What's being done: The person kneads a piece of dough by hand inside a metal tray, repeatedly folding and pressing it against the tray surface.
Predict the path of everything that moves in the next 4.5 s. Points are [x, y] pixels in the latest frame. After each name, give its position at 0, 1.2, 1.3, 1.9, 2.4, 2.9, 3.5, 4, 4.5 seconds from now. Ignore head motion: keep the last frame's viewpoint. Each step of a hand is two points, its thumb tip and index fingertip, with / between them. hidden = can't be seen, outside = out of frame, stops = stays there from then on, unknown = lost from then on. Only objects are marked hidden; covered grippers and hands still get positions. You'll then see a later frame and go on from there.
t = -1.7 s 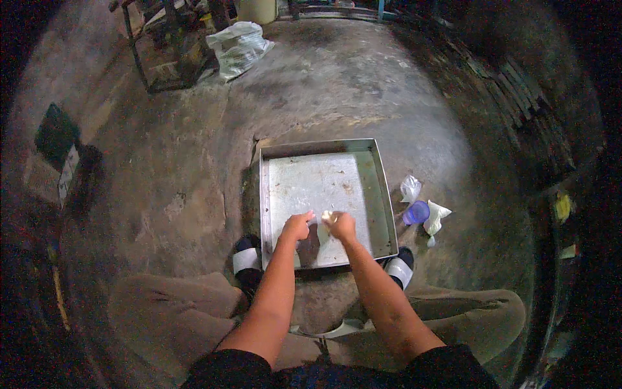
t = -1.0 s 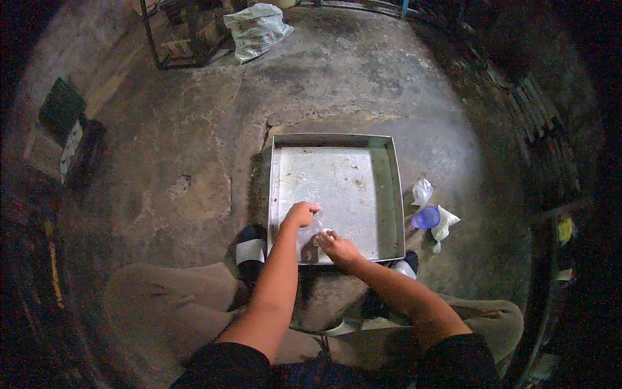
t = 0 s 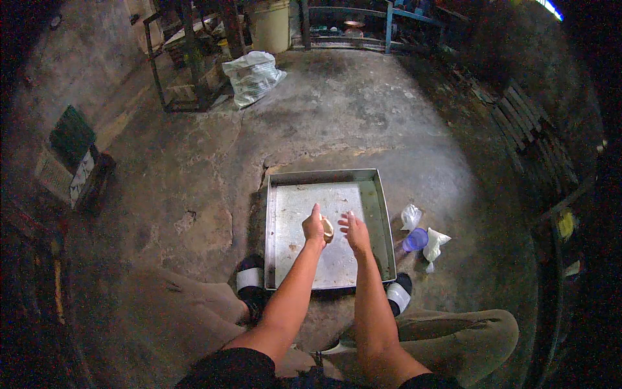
pale dough ball: [327, 229] [320, 210] [333, 211] [346, 215] [359, 219] [331, 215] [357, 216] [346, 216] hidden
left hand: [312, 205]/[323, 218] [307, 195]/[324, 200] [319, 193]/[338, 200] [342, 200]/[352, 197] [347, 200]/[352, 199] [324, 195]/[325, 203] [354, 211]/[351, 196] [355, 212]/[349, 205] [335, 199]/[334, 216]
right hand: [350, 211]/[342, 212] [358, 201]/[354, 196] [358, 204]/[349, 200] [362, 202]/[342, 204] [376, 198]/[365, 215] [367, 198]/[354, 195] [376, 197]/[356, 213] [370, 203]/[351, 208] [348, 198]/[352, 207]

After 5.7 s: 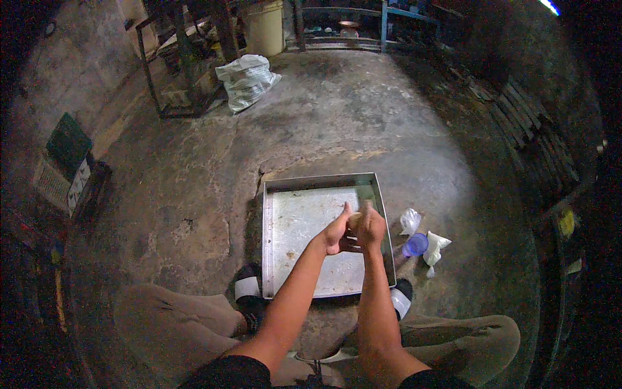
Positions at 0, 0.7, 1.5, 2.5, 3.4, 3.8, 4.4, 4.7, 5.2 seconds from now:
pale dough ball: [354, 223] [333, 218] [353, 210] [361, 209] [345, 209] [345, 205] [379, 217] [367, 219] [314, 213]
left hand: [343, 202]/[364, 222] [319, 190]/[334, 204] [345, 206]/[351, 192] [346, 192]/[347, 179] [325, 190]/[347, 182] [340, 197]/[342, 182] [361, 235]/[373, 212] [361, 236]/[374, 216] [302, 194]/[315, 202]
right hand: [366, 204]/[356, 213] [355, 196]/[345, 189] [370, 193]/[363, 189] [356, 207]/[354, 206] [353, 193]/[345, 210] [353, 193]/[343, 200] [366, 204]/[368, 216] [379, 200]/[364, 210] [341, 192]/[339, 190]

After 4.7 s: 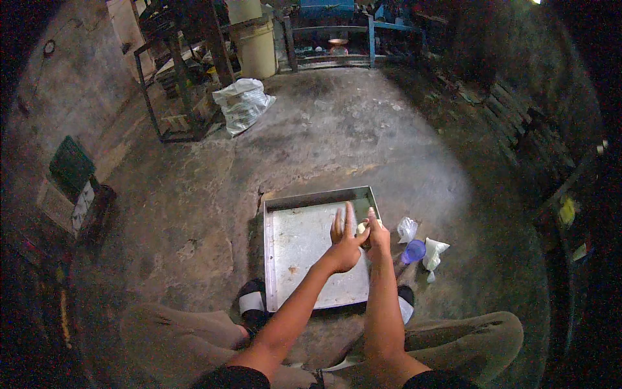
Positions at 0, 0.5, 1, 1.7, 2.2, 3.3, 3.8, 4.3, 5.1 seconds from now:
pale dough ball: [363, 229] [313, 226] [354, 225] [323, 220] [346, 220] [322, 214] [326, 220] [351, 223] [326, 221]
left hand: [358, 245]/[370, 225] [300, 209]/[313, 216] [357, 229]/[344, 210] [312, 204]/[327, 211] [337, 211]/[327, 190] [329, 207]/[323, 208] [313, 199]/[332, 212] [327, 208]/[330, 193] [330, 206]/[328, 212]
right hand: [374, 210]/[361, 221] [336, 204]/[335, 203] [361, 208]/[339, 220] [325, 218]/[335, 194] [366, 204]/[347, 211] [340, 206]/[346, 205] [330, 208]/[328, 200] [369, 195]/[353, 209] [351, 195]/[347, 211]

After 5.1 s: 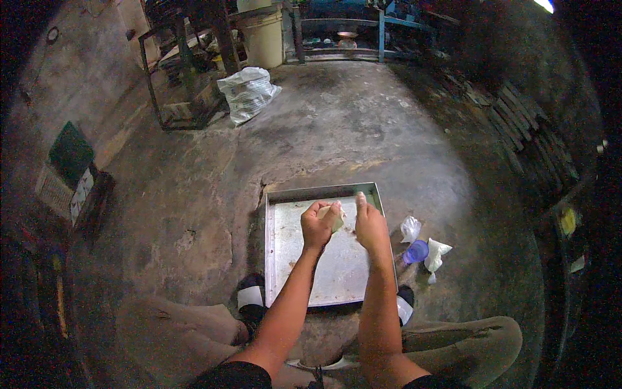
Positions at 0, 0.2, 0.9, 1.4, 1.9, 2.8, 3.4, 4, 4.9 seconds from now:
pale dough ball: [333, 218] [344, 223] [348, 246] [339, 269] [334, 266] [324, 260] [324, 261] [325, 257] [332, 252]
left hand: [338, 204]/[336, 208] [351, 205]/[349, 214] [345, 219]/[333, 211] [332, 257]/[335, 249] [315, 254]/[313, 243] [311, 256]/[309, 251] [320, 264]/[317, 258] [318, 259]/[317, 259] [323, 261]/[315, 257]
right hand: [361, 193]/[355, 209] [370, 193]/[346, 199] [359, 216]/[351, 236] [348, 239]/[356, 239] [333, 251]/[351, 245] [335, 227]/[346, 221] [338, 235]/[353, 230] [338, 220]/[349, 214] [368, 229]/[377, 226]

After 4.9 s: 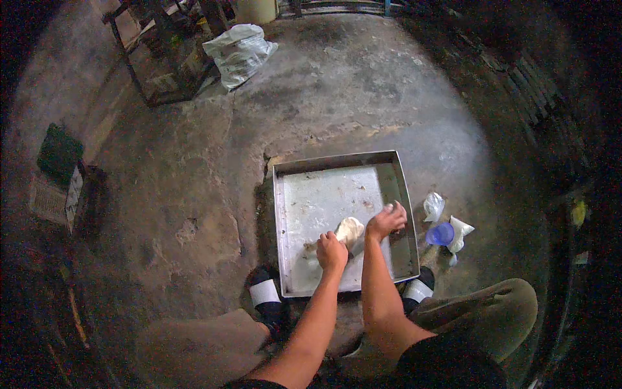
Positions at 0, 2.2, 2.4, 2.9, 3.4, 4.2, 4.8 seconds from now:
pale dough ball: [349, 231] [346, 230] [352, 226] [357, 226] [344, 222] [345, 222] [362, 211]
left hand: [340, 242]/[331, 237] [337, 231]/[336, 230] [336, 231]/[334, 231] [333, 234]/[323, 225] [331, 227]/[327, 225] [345, 221]/[334, 220] [356, 210]/[351, 199]
right hand: [388, 206]/[397, 202] [345, 189]/[351, 181] [366, 182]/[373, 177] [332, 196]/[340, 185] [361, 180]/[370, 177] [355, 190]/[360, 183] [378, 198]/[360, 207]

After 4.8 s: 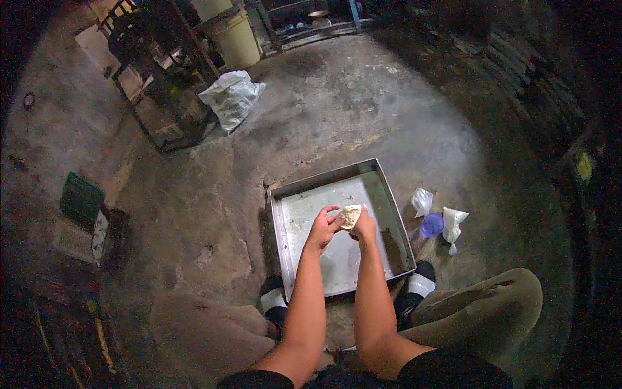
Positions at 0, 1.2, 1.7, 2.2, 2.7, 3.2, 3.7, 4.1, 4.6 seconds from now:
pale dough ball: [351, 217] [334, 215] [335, 209] [342, 217] [345, 215] [348, 214] [333, 202] [345, 211] [319, 207]
left hand: [342, 215]/[338, 207] [332, 204]/[334, 207] [314, 198]/[332, 205] [313, 207]/[333, 205] [344, 196]/[338, 189] [329, 200]/[324, 205] [320, 186]/[330, 203] [335, 192]/[345, 199] [289, 195]/[285, 186]
right hand: [363, 202]/[350, 214] [341, 201]/[336, 209] [350, 189]/[346, 208] [374, 183]/[364, 195] [358, 178]/[359, 175] [359, 189]/[356, 206] [340, 181]/[338, 174] [347, 168]/[332, 175] [317, 188]/[317, 202]

